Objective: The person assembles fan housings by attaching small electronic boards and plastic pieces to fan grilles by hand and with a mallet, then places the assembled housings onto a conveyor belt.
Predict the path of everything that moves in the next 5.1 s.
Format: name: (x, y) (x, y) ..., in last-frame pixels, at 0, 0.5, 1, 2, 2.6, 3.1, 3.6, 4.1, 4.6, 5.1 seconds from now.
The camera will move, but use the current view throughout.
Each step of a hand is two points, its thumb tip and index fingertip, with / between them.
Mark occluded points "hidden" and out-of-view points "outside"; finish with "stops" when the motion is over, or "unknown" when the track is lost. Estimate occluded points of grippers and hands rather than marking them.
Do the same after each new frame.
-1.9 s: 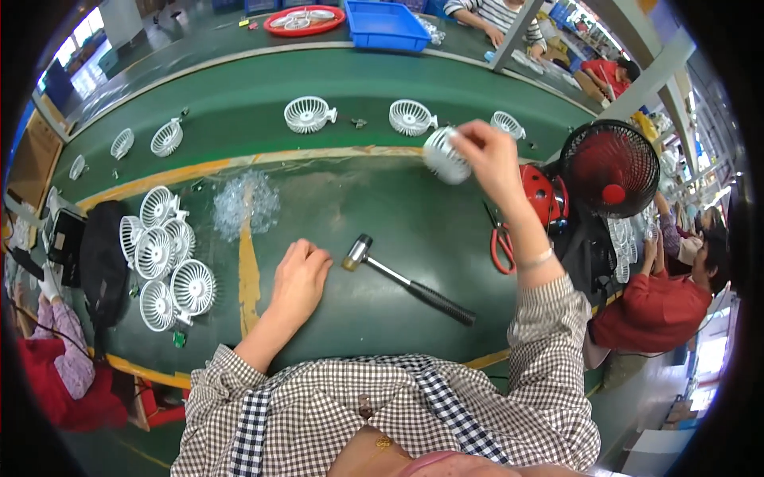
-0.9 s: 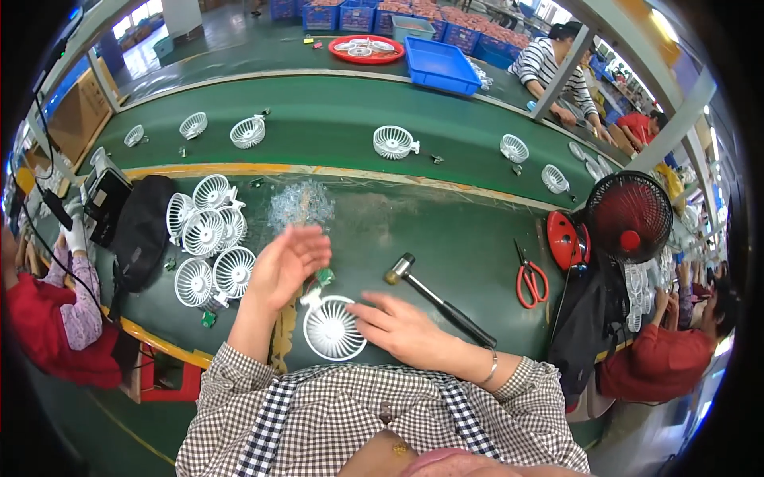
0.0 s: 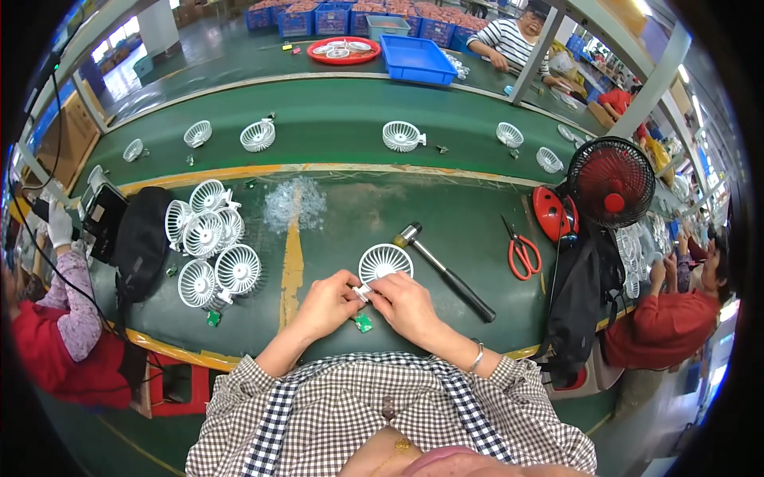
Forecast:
white fan grille housing: (386, 267) (385, 263) (384, 269) (381, 266) (367, 256) (356, 310) (361, 304) (360, 311) (365, 318) (366, 316)
mallet with black handle: (444, 272) (444, 272) (444, 272) (444, 272) (444, 272) (444, 272) (429, 261) (426, 269) (434, 256) (434, 256)
left hand: (360, 302)/(357, 285) (360, 298)/(353, 284) (361, 303)/(351, 308) (360, 292)/(367, 301) (357, 288)/(366, 296) (339, 287)/(332, 299) (370, 308)/(363, 281) (368, 312)/(364, 287) (356, 297)/(355, 291) (343, 258)/(337, 251)
right hand: (374, 296)/(376, 291) (378, 276)/(378, 275) (380, 279)/(378, 275) (370, 300)/(365, 291) (372, 298)/(374, 297) (368, 303)/(374, 306) (428, 270)/(434, 263) (415, 287)/(415, 260) (387, 305)/(393, 297) (372, 295)/(378, 296)

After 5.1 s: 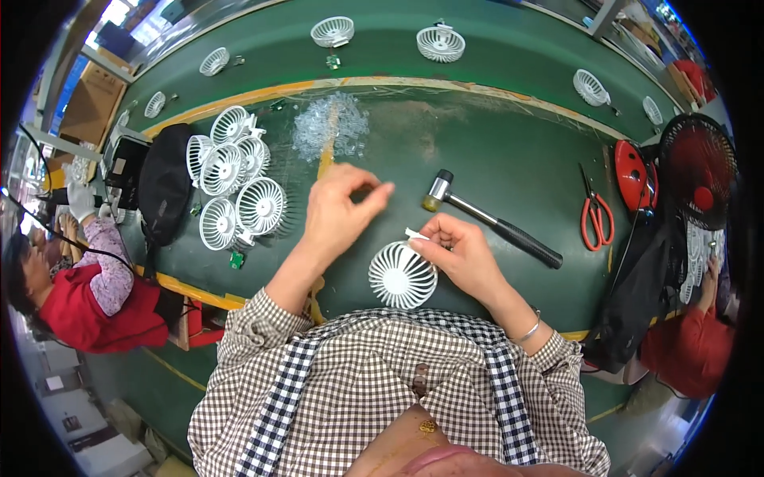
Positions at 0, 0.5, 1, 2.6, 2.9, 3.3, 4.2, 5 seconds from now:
white fan grille housing: (402, 274) (417, 270) (433, 280) (640, 101) stops
white fan grille housing: (441, 43) (441, 43) (441, 43) (506, 60) (402, 199) (420, 199) (428, 197) (428, 196)
left hand: (383, 195)/(377, 186) (357, 170)/(360, 160) (396, 231)/(400, 211) (388, 202)/(395, 199) (309, 175)/(310, 159) (398, 235)/(388, 207) (399, 236)/(388, 239) (409, 237)/(422, 241)
right hand: (413, 245)/(422, 246) (416, 240)/(418, 242) (414, 248)/(413, 242) (496, 79)/(502, 69) (423, 242)/(427, 239) (455, 223)/(450, 213) (424, 202)/(422, 200) (425, 242)/(413, 226)

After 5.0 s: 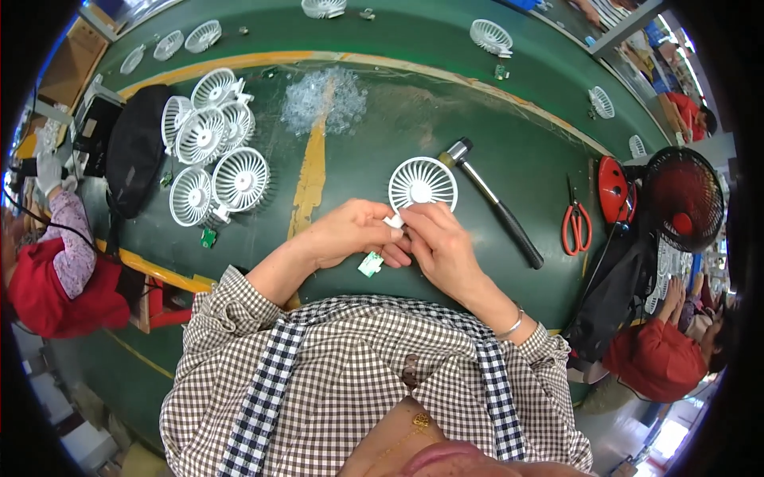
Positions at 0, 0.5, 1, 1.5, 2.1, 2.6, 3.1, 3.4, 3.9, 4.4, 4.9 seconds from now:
white fan grille housing: (423, 188) (412, 178) (401, 259) (392, 242) (387, 253) (395, 267) (395, 255) (401, 251) (401, 261) (407, 266) (556, 70)
mallet with black handle: (494, 200) (494, 200) (494, 200) (480, 200) (485, 220) stops
left hand: (398, 228)/(409, 233) (392, 220)/(406, 226) (374, 227)/(363, 253) (401, 244)/(394, 210) (394, 238)/(391, 217) (379, 220)/(381, 212) (372, 170)/(370, 157) (346, 150)/(350, 142) (389, 215)/(396, 206) (393, 230)/(399, 220) (378, 189)/(373, 171)
right hand: (413, 235)/(404, 217) (405, 236)/(408, 226) (402, 266)/(412, 261) (472, 205)/(482, 194) (445, 234)/(452, 208) (416, 241)/(422, 235) (406, 231)/(406, 231) (409, 223)/(408, 222) (409, 232)/(407, 226) (411, 238)/(407, 235) (518, 66)/(523, 58)

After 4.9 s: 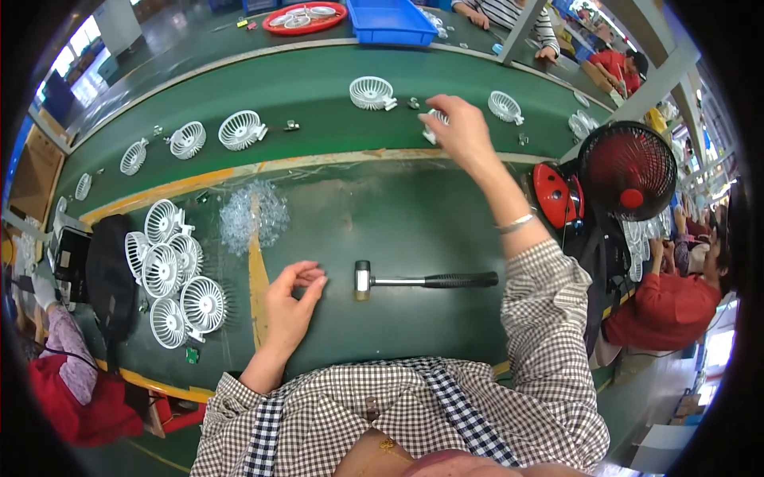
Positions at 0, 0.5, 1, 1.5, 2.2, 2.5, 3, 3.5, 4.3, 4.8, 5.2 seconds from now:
white fan grille housing: (436, 124) (470, 137) stops
white fan grille housing: (371, 92) (378, 107) (310, 212) (339, 324) (353, 279) (354, 279) (350, 278) (321, 259) (339, 340) (330, 334) (332, 338)
mallet with black handle: (424, 281) (424, 281) (424, 281) (424, 281) (424, 281) (424, 281) (424, 281) (424, 281) (424, 281) (401, 300) (410, 297)
left hand: (320, 282)/(313, 266) (318, 272)/(318, 266) (305, 277)/(311, 256) (334, 343)/(315, 301) (344, 312)/(333, 309) (341, 316)/(331, 322) (345, 318)/(361, 311) (329, 295)/(342, 292) (349, 330)/(334, 307) (350, 327)/(336, 297) (350, 326)/(337, 300)
right hand: (419, 118)/(423, 107) (386, 127)/(385, 125) (330, 244)/(317, 231) (369, 340)/(356, 327) (357, 281)/(352, 277) (355, 283)/(353, 281) (359, 311)/(352, 303) (356, 311)/(352, 297) (359, 307)/(362, 307) (400, 299)/(394, 281) (397, 307)/(391, 282)

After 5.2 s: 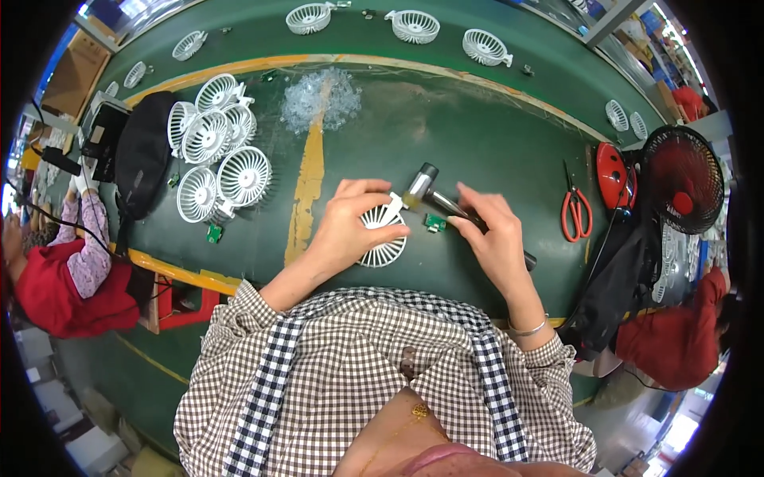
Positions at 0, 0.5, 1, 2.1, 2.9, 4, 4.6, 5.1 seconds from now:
white fan grille housing: (380, 235) (385, 242) (386, 243) (403, 241) (490, 173) (607, 85) stops
white fan grille housing: (414, 26) (414, 26) (414, 26) (414, 26) (414, 26) (407, 149) (415, 181) (410, 183)
left hand: (397, 231)/(390, 200) (386, 205)/(388, 199) (343, 130)/(341, 121) (394, 209)/(392, 193) (412, 219)/(406, 208) (304, 138)/(308, 121) (392, 227)/(380, 192) (393, 222)/(400, 223)
right hand: (450, 222)/(452, 193) (413, 223)/(416, 215) (398, 219)/(400, 223) (409, 216)/(407, 213) (515, 169)/(515, 165) (422, 190)/(424, 185) (417, 220)/(405, 207) (411, 228)/(397, 210)

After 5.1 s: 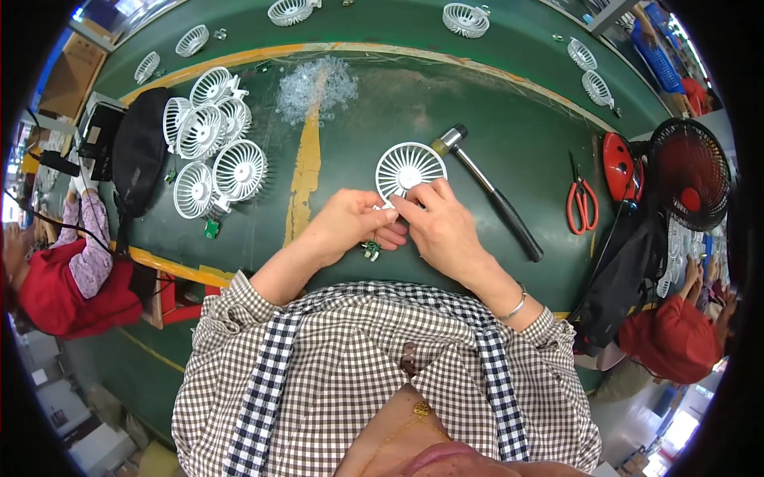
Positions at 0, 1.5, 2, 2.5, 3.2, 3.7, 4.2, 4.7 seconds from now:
white fan grille housing: (411, 174) (382, 223) (382, 230) (380, 240) (387, 237) (394, 231) (391, 235) (390, 236)
mallet with black handle: (492, 191) (483, 178) (457, 210) (478, 195) stops
left hand: (394, 214)/(401, 216) (399, 229)/(385, 192) (406, 227)/(389, 195) (381, 197)/(380, 190) (342, 134)/(340, 122) (345, 127)/(345, 119) (384, 186)/(387, 171) (387, 195)/(388, 179)
right hand: (413, 221)/(398, 202) (479, 184)/(486, 169) (453, 221)/(455, 192) (408, 207)/(416, 203) (401, 203)/(400, 206) (409, 195)/(406, 198) (404, 207)/(404, 207) (407, 207)/(406, 205)

